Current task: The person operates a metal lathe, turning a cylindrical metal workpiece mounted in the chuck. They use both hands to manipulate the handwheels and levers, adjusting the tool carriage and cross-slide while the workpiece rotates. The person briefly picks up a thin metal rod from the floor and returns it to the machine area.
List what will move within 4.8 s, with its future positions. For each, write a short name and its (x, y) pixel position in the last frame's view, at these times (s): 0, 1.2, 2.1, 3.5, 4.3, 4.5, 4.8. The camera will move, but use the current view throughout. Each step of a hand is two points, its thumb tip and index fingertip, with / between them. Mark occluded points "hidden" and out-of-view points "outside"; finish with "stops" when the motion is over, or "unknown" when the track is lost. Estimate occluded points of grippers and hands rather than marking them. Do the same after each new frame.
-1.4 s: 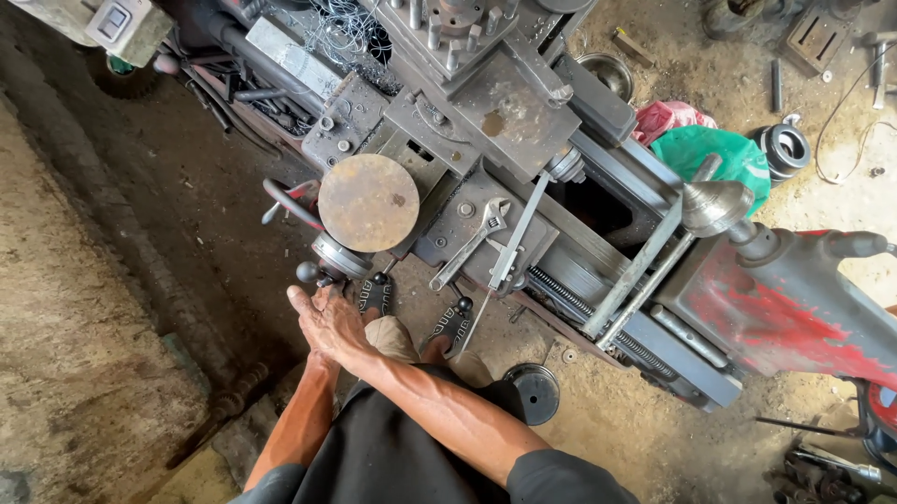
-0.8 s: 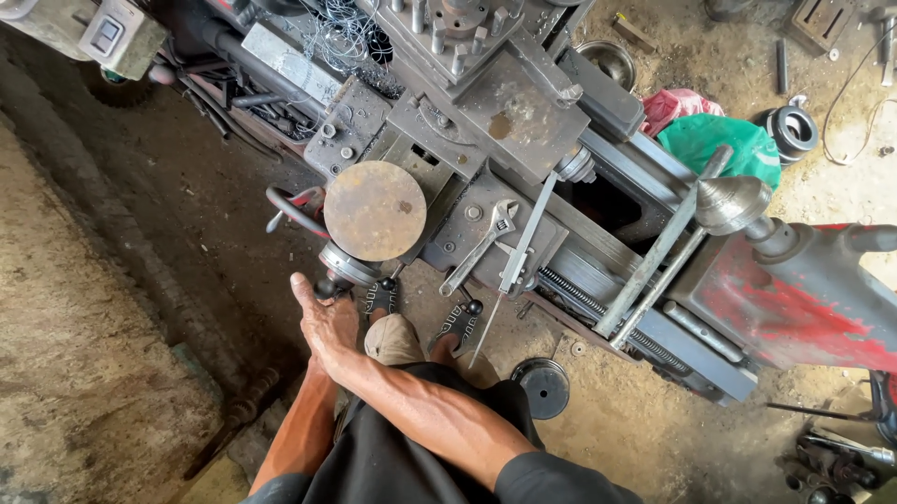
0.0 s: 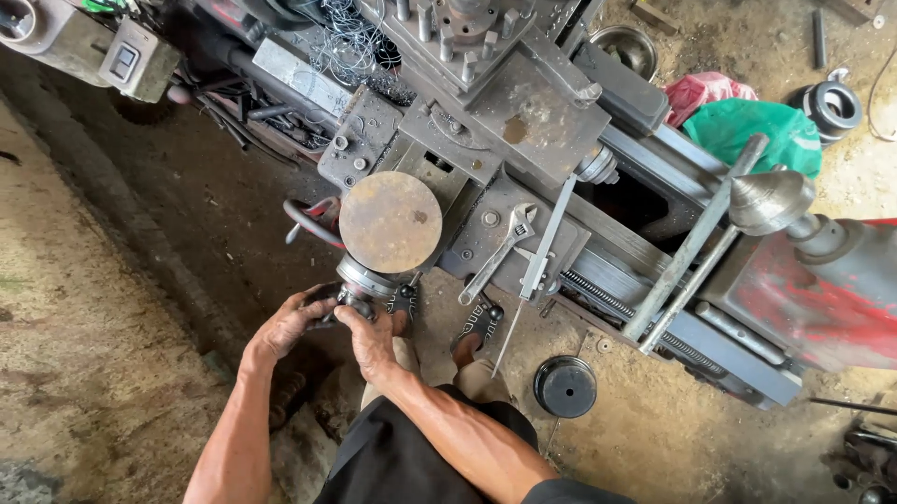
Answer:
left hand: (345, 298)/(331, 285) (357, 304)/(324, 296) (327, 312)/(317, 308) (325, 307)/(314, 295) (338, 312)/(333, 315) (360, 324)/(357, 335) (361, 329)/(357, 327)
right hand: (329, 306)/(342, 311) (360, 316)/(357, 308) (399, 327)/(381, 319) (368, 321)/(362, 333) (369, 325)/(365, 334) (383, 319)/(379, 328) (361, 307)/(366, 304)

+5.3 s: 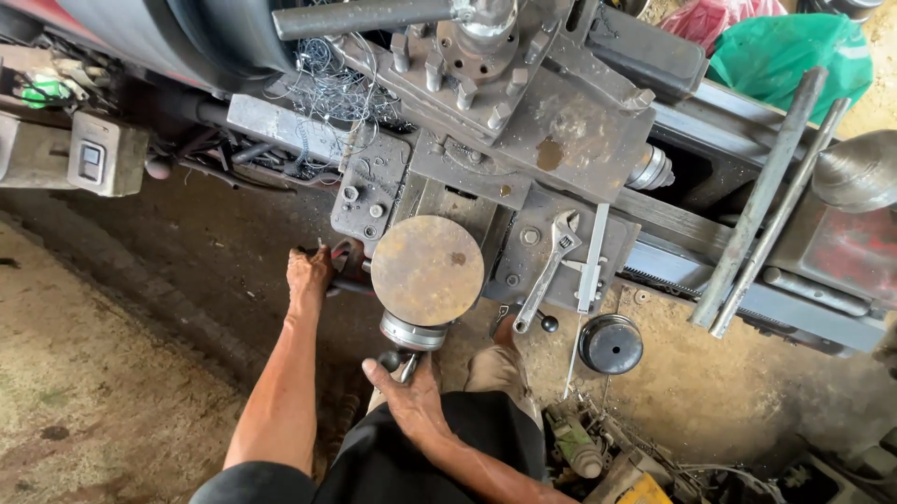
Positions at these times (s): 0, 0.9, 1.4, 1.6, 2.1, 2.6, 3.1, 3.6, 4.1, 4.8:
cross-slide ball crank handwheel with silver dial: (409, 347) (413, 342) (413, 344) (412, 345) (417, 347) (418, 368) (421, 418) outside (405, 501) (404, 469)
left hand: (317, 260)/(324, 246) (318, 288)/(314, 268) (313, 283)/(317, 263) (314, 286)/(315, 266) (308, 238)/(321, 257) (390, 345)/(370, 338) (413, 357)/(406, 358) (414, 363)/(395, 370) (413, 349)/(378, 356) unknown
right hand: (370, 361)/(406, 334) (387, 360)/(393, 349) (395, 365)/(401, 351) (397, 368)/(411, 346) (401, 370)/(390, 336) (399, 377)/(383, 343) (450, 386)/(448, 366) (640, 382)/(623, 371) (682, 383)/(664, 367) (632, 423)/(618, 406)

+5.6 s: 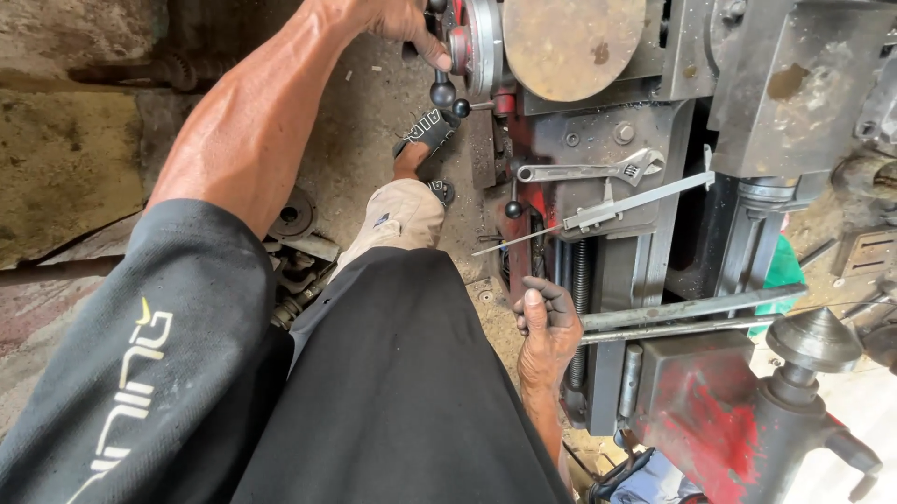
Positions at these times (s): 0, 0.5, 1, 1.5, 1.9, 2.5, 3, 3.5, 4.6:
cross-slide ball crank handwheel with silver dial: (460, 52) (462, 53) (439, 34) (439, 34) (439, 34) (439, 34) (439, 34) outside (464, 56)
left hand: (446, 69)/(415, 40) (458, 51)/(419, 45) (325, 85)/(307, 86) (267, 219)/(268, 205) (323, 190)/(284, 176) (219, 121)/(218, 134) (363, 5)/outside (454, 25)/(400, 19) (447, 84)/(411, 44)
right hand: (533, 293)/(527, 284) (530, 292)/(528, 283) (508, 276)/(516, 257) (521, 272)/(528, 262) (523, 258)/(526, 252) (491, 244)/(497, 234) (597, 189)/(567, 195) (893, 252)/(887, 254) (585, 292)/(586, 281)

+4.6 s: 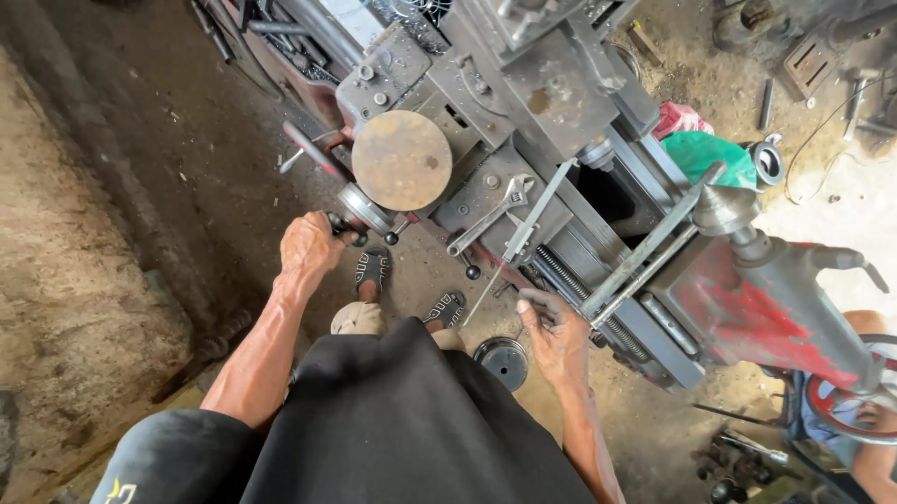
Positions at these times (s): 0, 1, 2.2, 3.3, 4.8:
left hand: (360, 238)/(325, 233) (356, 241)/(341, 234) (363, 249)/(345, 226) (362, 252)/(330, 226) (335, 242)/(329, 221)
right hand: (519, 302)/(520, 292) (570, 350)/(569, 339) (575, 352)/(573, 343) (576, 348)/(576, 341) (565, 333)/(565, 325)

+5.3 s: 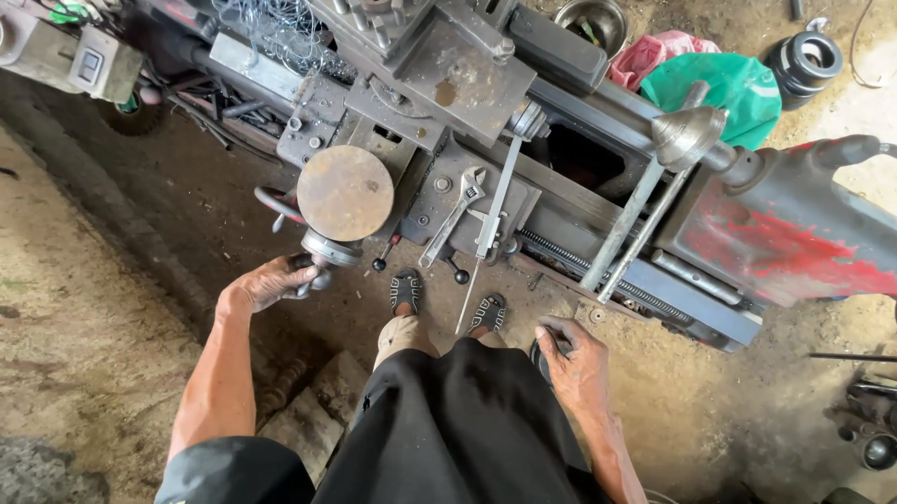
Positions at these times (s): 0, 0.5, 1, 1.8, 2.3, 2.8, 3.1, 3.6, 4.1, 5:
left hand: (315, 272)/(318, 260) (326, 271)/(314, 251) (253, 208)/(256, 222) (289, 201)/(299, 187) (291, 205)/(295, 191) (299, 199)/(273, 190) (293, 240)/(297, 202) (297, 239)/(294, 205) (269, 252)/(294, 211) (274, 242)/(297, 209)
right hand: (538, 331)/(538, 323) (392, 331)/(393, 316) (359, 268)/(331, 263) (302, 260)/(293, 269) (321, 279)/(316, 307) (300, 280)/(298, 301) (296, 272)/(286, 298) (284, 266)/(286, 300) (275, 260)/(292, 289) (295, 275)/(296, 301)

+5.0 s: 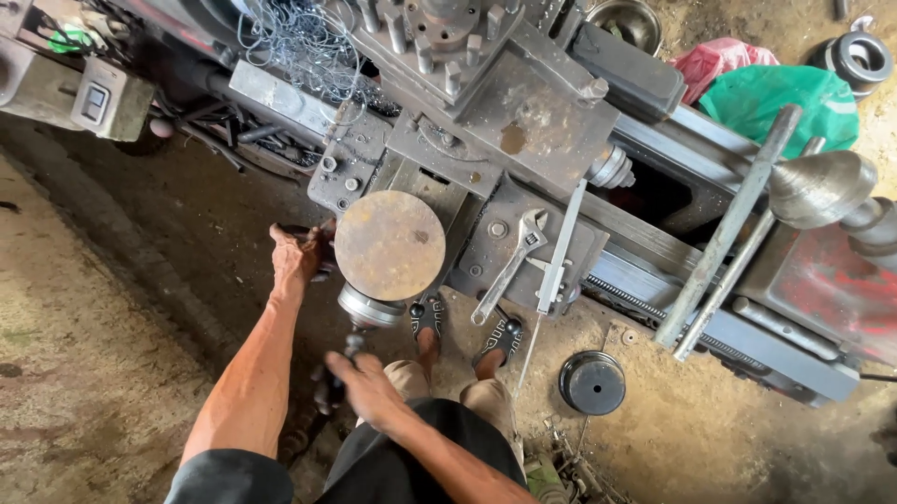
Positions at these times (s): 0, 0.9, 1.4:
left hand: (294, 286)/(317, 246) (302, 248)/(303, 254) (306, 260)/(303, 246)
right hand: (330, 349)/(332, 377) (323, 329)/(360, 312) (339, 332)/(348, 320)

